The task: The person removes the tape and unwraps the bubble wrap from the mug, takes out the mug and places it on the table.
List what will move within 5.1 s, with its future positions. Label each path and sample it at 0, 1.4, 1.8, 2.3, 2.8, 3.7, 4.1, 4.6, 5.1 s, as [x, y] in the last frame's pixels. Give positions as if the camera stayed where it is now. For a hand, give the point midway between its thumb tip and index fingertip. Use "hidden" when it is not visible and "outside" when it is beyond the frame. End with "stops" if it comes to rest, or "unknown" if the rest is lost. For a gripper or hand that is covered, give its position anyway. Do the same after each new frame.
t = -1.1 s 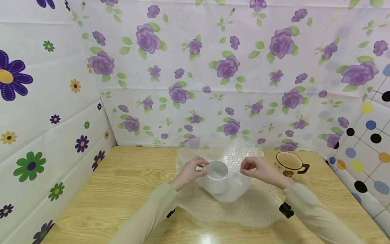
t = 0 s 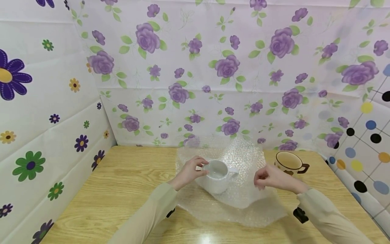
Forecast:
right hand: [251, 183] [252, 190] [244, 178] [228, 166] [218, 161] [220, 161] [222, 163] stops

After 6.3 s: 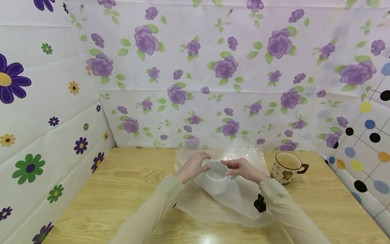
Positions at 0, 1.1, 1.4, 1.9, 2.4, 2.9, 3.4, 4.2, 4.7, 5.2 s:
left hand: [208, 161] [204, 162] [201, 162] [193, 163] [187, 173] [186, 174] [185, 178] [182, 192] [180, 198] [180, 197]

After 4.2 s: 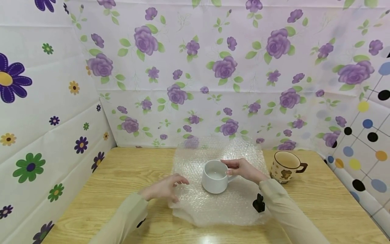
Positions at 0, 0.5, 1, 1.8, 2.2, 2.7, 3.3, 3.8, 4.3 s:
white mug: [215, 177] [215, 177] [215, 176] [215, 177] [215, 177] [215, 177] [225, 176] [244, 180] [263, 187]
left hand: [181, 191] [179, 197] stops
right hand: [220, 166] [220, 166] [222, 166] [227, 169] [228, 170] [229, 172] [241, 170] [261, 173] [280, 178]

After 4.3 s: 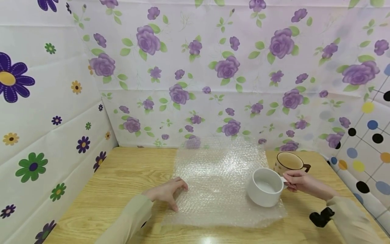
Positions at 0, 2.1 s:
white mug: [266, 188] [297, 194]
right hand: [282, 179] [313, 188]

